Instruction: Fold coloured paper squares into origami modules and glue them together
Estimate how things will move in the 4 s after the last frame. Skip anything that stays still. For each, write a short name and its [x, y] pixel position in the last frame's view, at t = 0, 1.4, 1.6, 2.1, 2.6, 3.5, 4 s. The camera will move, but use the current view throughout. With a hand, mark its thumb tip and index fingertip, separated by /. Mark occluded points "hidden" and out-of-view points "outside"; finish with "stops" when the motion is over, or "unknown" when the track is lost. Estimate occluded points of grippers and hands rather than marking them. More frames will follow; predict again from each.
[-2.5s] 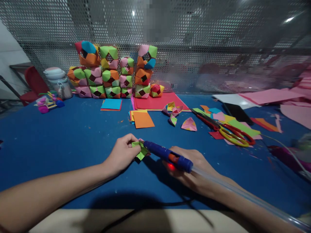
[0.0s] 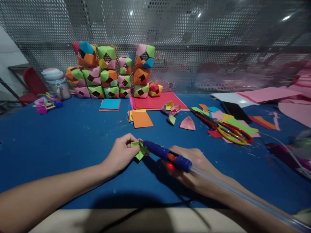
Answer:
blue hot glue gun: [170, 157] [170, 134] stops
green and pink origami module: [140, 150] [139, 147] [140, 147] [142, 156] [144, 155] [146, 156] [147, 157]
left hand: [141, 146]/[139, 146] [141, 143]/[137, 143] [142, 144]/[137, 144] [144, 150]/[140, 152] [145, 146]/[142, 149] [146, 148]/[143, 151] [146, 150]/[145, 150]
right hand: [168, 162]/[170, 168] [169, 143]/[183, 150] [189, 156]/[204, 164] [147, 148]/[146, 151] [150, 148]/[149, 151] [151, 150]/[151, 152] [153, 150]/[153, 147]

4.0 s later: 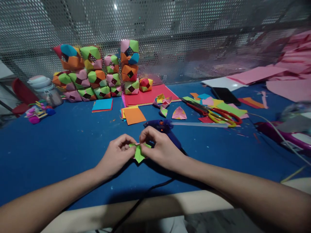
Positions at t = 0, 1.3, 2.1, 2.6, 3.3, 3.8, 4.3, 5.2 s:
blue hot glue gun: [160, 125] [160, 125] [160, 125] [160, 125] [162, 126] [161, 139] [159, 144] [160, 145]
green and pink origami module: [139, 152] [135, 145] [136, 148] [132, 141] [131, 140] [132, 141] [133, 143] [134, 143]
left hand: [138, 146]/[138, 146] [134, 140]/[132, 140] [138, 143]/[135, 144] [134, 139]/[134, 137] [134, 139]/[133, 137] [133, 141]/[132, 138] [135, 142]/[134, 140] [135, 141]/[134, 141]
right hand: [144, 145]/[143, 143] [140, 140]/[140, 141] [141, 144]/[143, 148] [145, 140]/[143, 137] [159, 135]/[164, 138] [158, 146]/[158, 143] [158, 149]/[157, 147] [158, 150]/[157, 147]

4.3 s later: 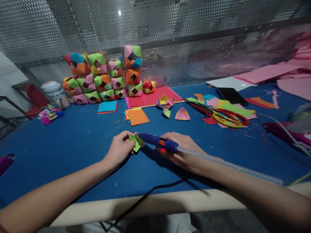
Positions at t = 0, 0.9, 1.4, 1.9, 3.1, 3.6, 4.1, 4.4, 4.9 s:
blue hot glue gun: [161, 142] [161, 143] [161, 143] [160, 143] [165, 128] stops
green and pink origami module: [137, 142] [137, 143] [137, 142] [136, 142] [134, 139] [138, 147] [140, 149] [141, 147] [142, 151]
right hand: [160, 148]/[159, 146] [160, 149]/[160, 146] [161, 149]/[161, 147] [160, 149]/[160, 147] [164, 134]/[173, 141] [142, 143]/[142, 141] [143, 142]/[143, 144] [145, 142]/[143, 144] [142, 143]/[145, 144]

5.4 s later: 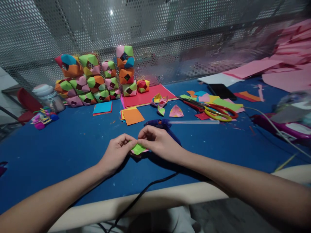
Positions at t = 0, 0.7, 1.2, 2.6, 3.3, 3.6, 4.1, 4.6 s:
blue hot glue gun: [160, 124] [160, 124] [160, 124] [160, 124] [160, 124] [160, 124] [158, 119] [151, 136]
green and pink origami module: [138, 150] [137, 144] [137, 146] [138, 154] [130, 139] [129, 138] stops
left hand: [138, 141]/[137, 144] [134, 142]/[129, 146] [138, 142]/[141, 145] [137, 144]/[140, 151] [131, 135]/[132, 136] [131, 133]/[129, 134] [128, 132]/[124, 134] [129, 133]/[126, 136]
right hand: [138, 140]/[141, 141] [139, 141]/[138, 136] [142, 140]/[142, 144] [141, 143]/[142, 146] [157, 143]/[157, 149] [175, 141]/[189, 143] [159, 127]/[160, 132] [152, 145]/[153, 146]

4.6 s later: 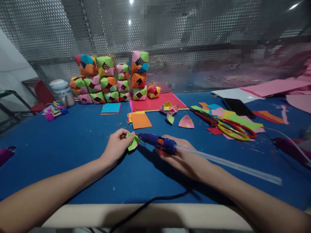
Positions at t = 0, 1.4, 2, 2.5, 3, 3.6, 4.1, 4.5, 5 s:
blue hot glue gun: [159, 142] [156, 143] [158, 142] [158, 142] [163, 133] stops
green and pink origami module: [134, 141] [134, 143] [134, 143] [134, 144] [132, 140] [143, 154] [147, 158] stops
left hand: [135, 136]/[132, 138] [135, 138]/[133, 139] [135, 138]/[133, 140] [136, 138]/[133, 140] [135, 136]/[130, 137] [146, 147]/[141, 147] [147, 148]/[146, 152] [144, 148]/[144, 151] [147, 149]/[147, 151]
right hand: [158, 152]/[160, 153] [158, 151]/[160, 155] [157, 152]/[161, 154] [158, 150]/[160, 153] [159, 138]/[164, 145] [151, 150]/[153, 148] [151, 150]/[152, 152] stops

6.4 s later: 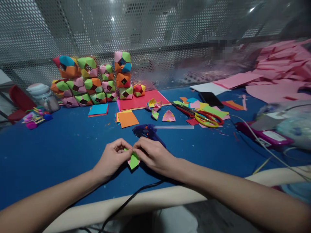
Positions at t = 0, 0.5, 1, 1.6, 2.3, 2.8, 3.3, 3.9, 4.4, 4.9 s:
blue hot glue gun: [146, 131] [146, 131] [146, 131] [146, 131] [146, 131] [147, 130] [141, 119] [133, 106] [86, 109] [72, 118]
green and pink origami module: [133, 159] [130, 156] [129, 168] [135, 166] [170, 104] stops
left hand: [135, 150]/[131, 152] [132, 147]/[129, 147] [130, 153]/[132, 157] [118, 165]/[128, 139] [131, 151]/[135, 155] [134, 171]/[142, 163] [142, 195]/[152, 199] [88, 136]/[92, 135] [42, 138]/[45, 137] [38, 158]/[42, 156]
right hand: [136, 150]/[135, 154] [138, 153]/[137, 152] [135, 156]/[136, 163] [148, 162]/[150, 168] [180, 99]/[177, 100] [154, 140]/[152, 134] [146, 129]/[152, 133] [130, 116]/[131, 117] [79, 118]/[87, 120] [65, 125]/[75, 127]

